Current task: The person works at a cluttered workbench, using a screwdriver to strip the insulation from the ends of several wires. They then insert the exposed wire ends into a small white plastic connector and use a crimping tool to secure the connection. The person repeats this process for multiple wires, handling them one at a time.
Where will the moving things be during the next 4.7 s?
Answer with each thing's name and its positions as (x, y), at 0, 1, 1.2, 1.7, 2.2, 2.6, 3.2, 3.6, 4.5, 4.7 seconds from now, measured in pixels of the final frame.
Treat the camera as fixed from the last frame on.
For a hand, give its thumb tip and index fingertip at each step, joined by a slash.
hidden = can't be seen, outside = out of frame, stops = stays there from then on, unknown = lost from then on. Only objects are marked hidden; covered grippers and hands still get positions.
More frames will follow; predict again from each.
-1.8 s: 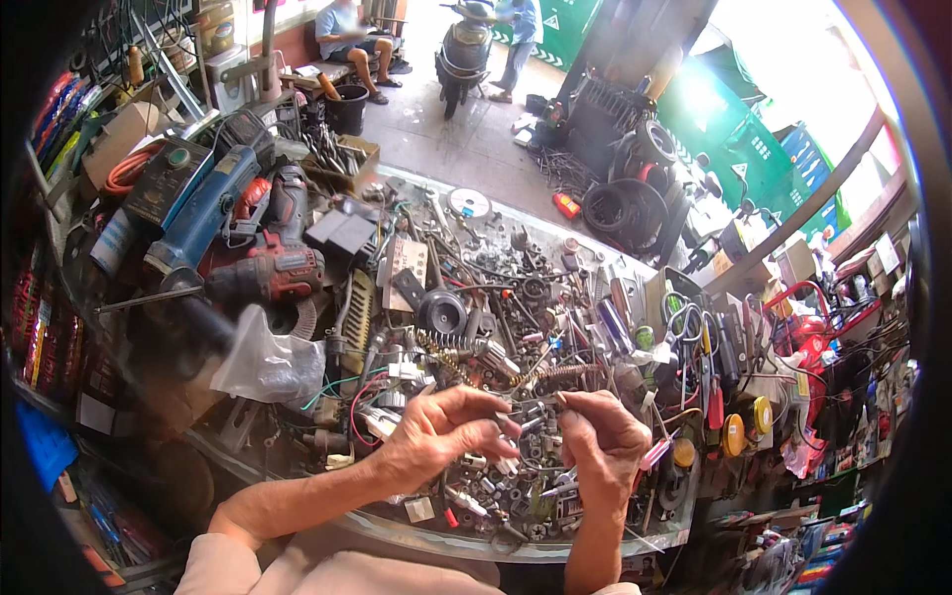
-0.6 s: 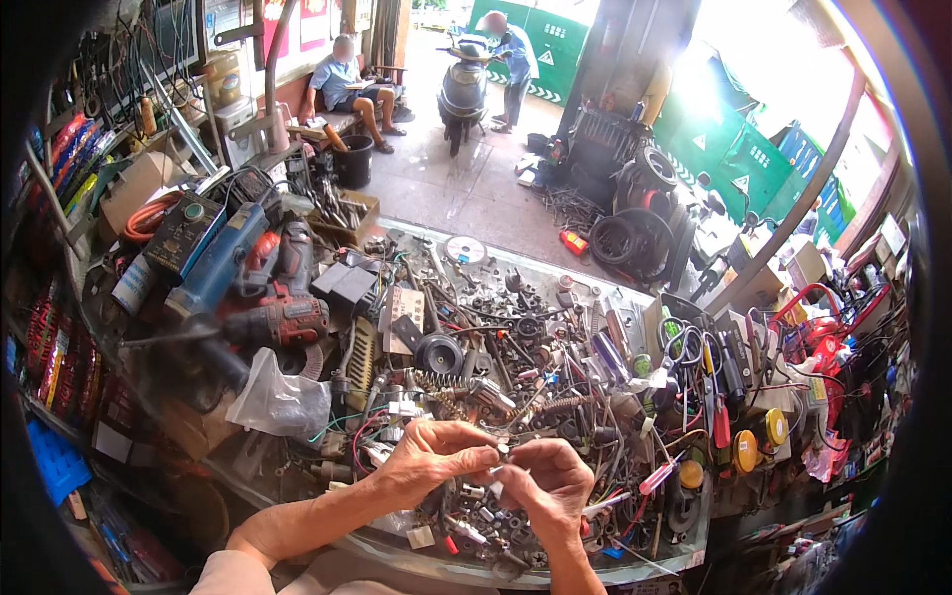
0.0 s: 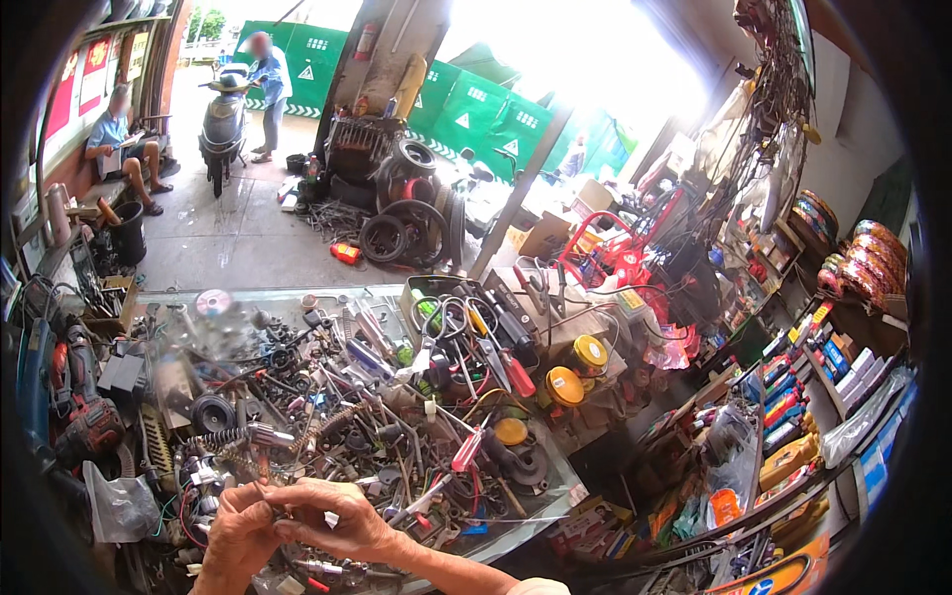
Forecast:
brass-colored bolt: (272, 479) (256, 473) (272, 481) (289, 468) (281, 471) (281, 471) (264, 468) (274, 476) (301, 497) (298, 496)
left hand: (261, 501)/(276, 498) (242, 477)/(239, 454) (262, 492)/(254, 467) (279, 478)/(269, 450) (272, 479)/(263, 454) (274, 480)/(265, 458) (251, 472)/(245, 452) (263, 481)/(255, 460) (287, 499)/(281, 477) (285, 500)/(281, 478)
right hand: (282, 527)/(268, 487) (369, 438)/(370, 433) (346, 500)/(346, 489) (372, 575)/(370, 561) (350, 553)/(358, 548) (334, 584)/(332, 575) (349, 534)/(340, 526) (336, 548)/(333, 537) (328, 514)/(324, 496) (328, 516)/(321, 496)

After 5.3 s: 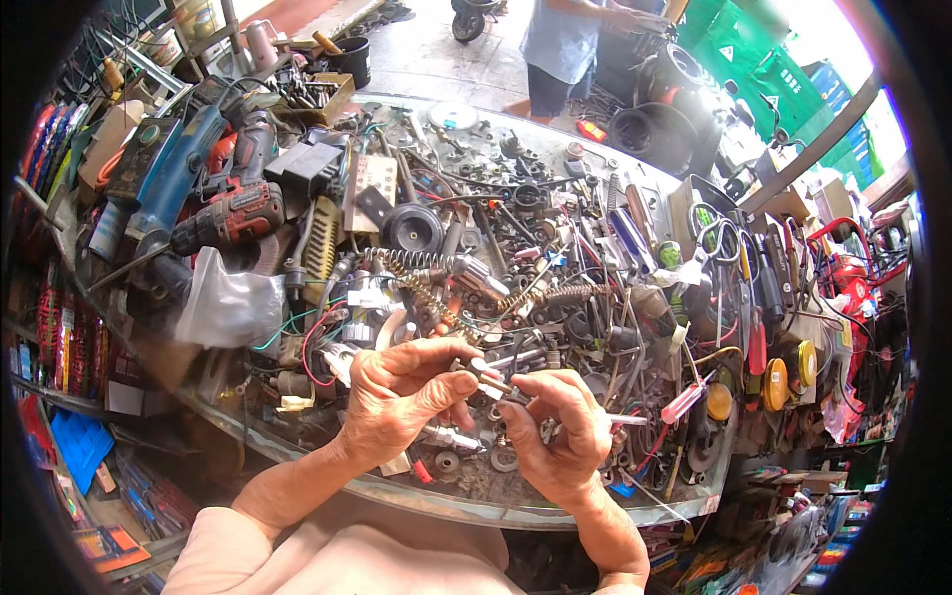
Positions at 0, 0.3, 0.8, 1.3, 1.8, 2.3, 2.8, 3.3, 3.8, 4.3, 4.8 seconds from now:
brass-colored bolt: (489, 387) (486, 385) (496, 393) (489, 386) (492, 386) (495, 388) (506, 404) (504, 392) (496, 391) (490, 391) (490, 399)
left hand: (469, 381)/(477, 348) (465, 382)/(474, 349) (471, 394)/(482, 362) (465, 384)/(476, 355) (464, 384)/(476, 356) (471, 390)/(483, 364) (479, 408)/(489, 379) (476, 398)/(488, 373) (472, 392)/(482, 370) (468, 387)/(477, 368) (470, 389)/(480, 375)
right hand: (499, 408)/(517, 377) (498, 408)/(517, 381) (512, 403)/(516, 401) (496, 409)/(508, 388) (499, 413)/(520, 386) (500, 409)/(517, 388) (515, 408)/(520, 408) (505, 412)/(517, 407) (503, 405)/(519, 394) (492, 408)/(509, 401) (495, 413)/(511, 407)

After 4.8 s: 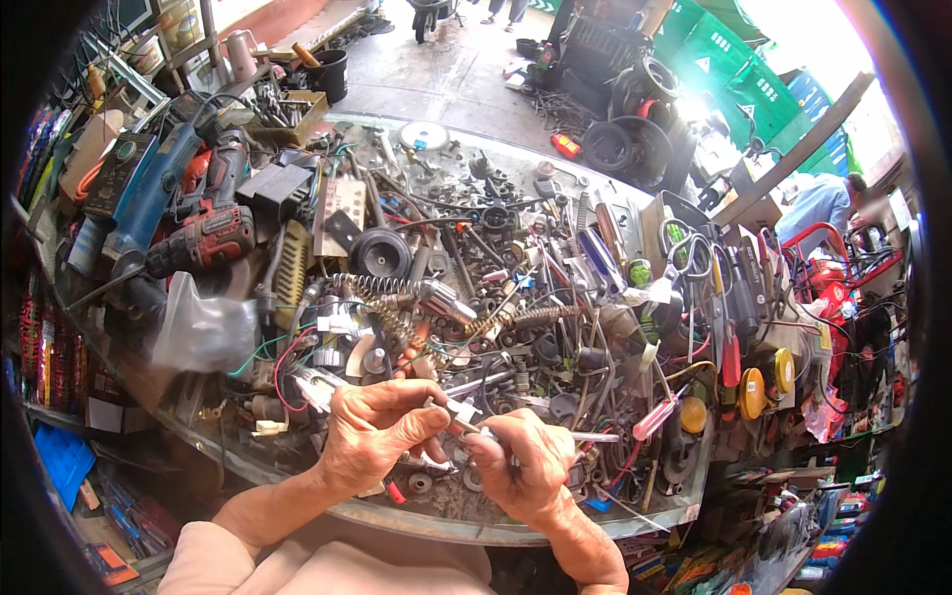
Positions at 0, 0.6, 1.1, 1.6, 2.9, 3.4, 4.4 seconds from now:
brass-colored bolt: (460, 422) (448, 402) (445, 395) (441, 401) (427, 388) (446, 417) (447, 413)
small dark metal nut: hidden (536, 396) (558, 355) hidden hidden hidden hidden
left hand: (438, 414)/(449, 399) (423, 394)/(433, 378) (416, 384)/(426, 374) (412, 392)/(424, 375) (393, 371)/(408, 363) (417, 405)/(426, 388) (420, 400)/(431, 385)
right hand: (465, 436)/(480, 430) (507, 400)/(533, 385) (554, 372)/(569, 357) (525, 399)/(532, 394) (502, 432)/(515, 404) (550, 401)/(559, 395) (481, 429)/(476, 409)

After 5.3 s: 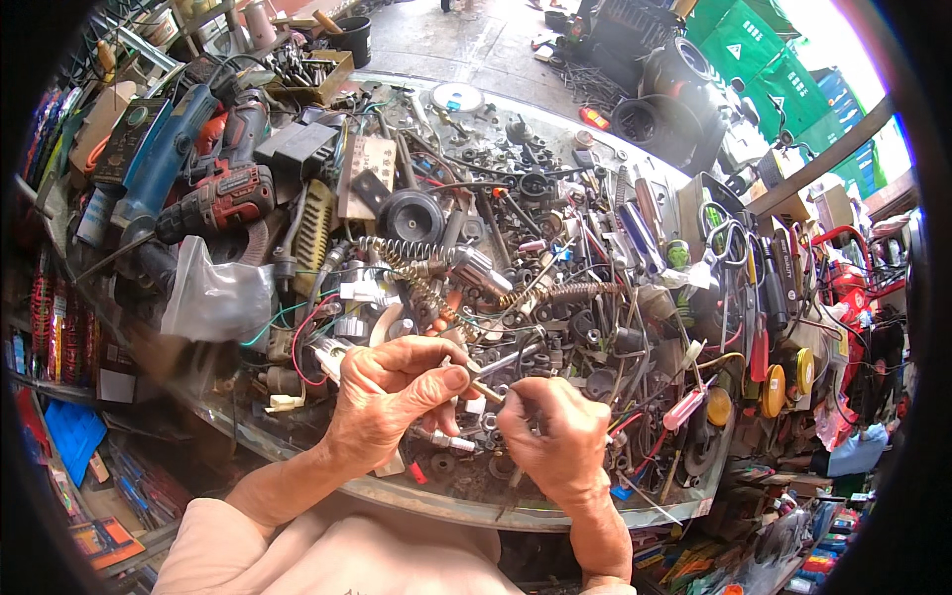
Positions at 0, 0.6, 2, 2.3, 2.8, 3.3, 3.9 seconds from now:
brass-colored bolt: (482, 387) (481, 384) (484, 383) (492, 386) (486, 387) (473, 390) (457, 395)
shiny silver sleeve nut: hidden hidden (532, 394) (525, 391) (507, 396) (495, 395) hidden
left hand: (456, 374)/(467, 358) (455, 373)/(466, 354) (456, 373)/(467, 355) (464, 375)/(469, 360) (464, 384)/(472, 364) (461, 402)/(463, 376) (459, 405)/(452, 385)
right hand: (509, 403)/(517, 389) (501, 403)/(506, 375) (530, 404)/(540, 381) (534, 403)/(536, 373) (512, 415)/(518, 377) (493, 409)/(505, 379) (476, 409)/(491, 398)

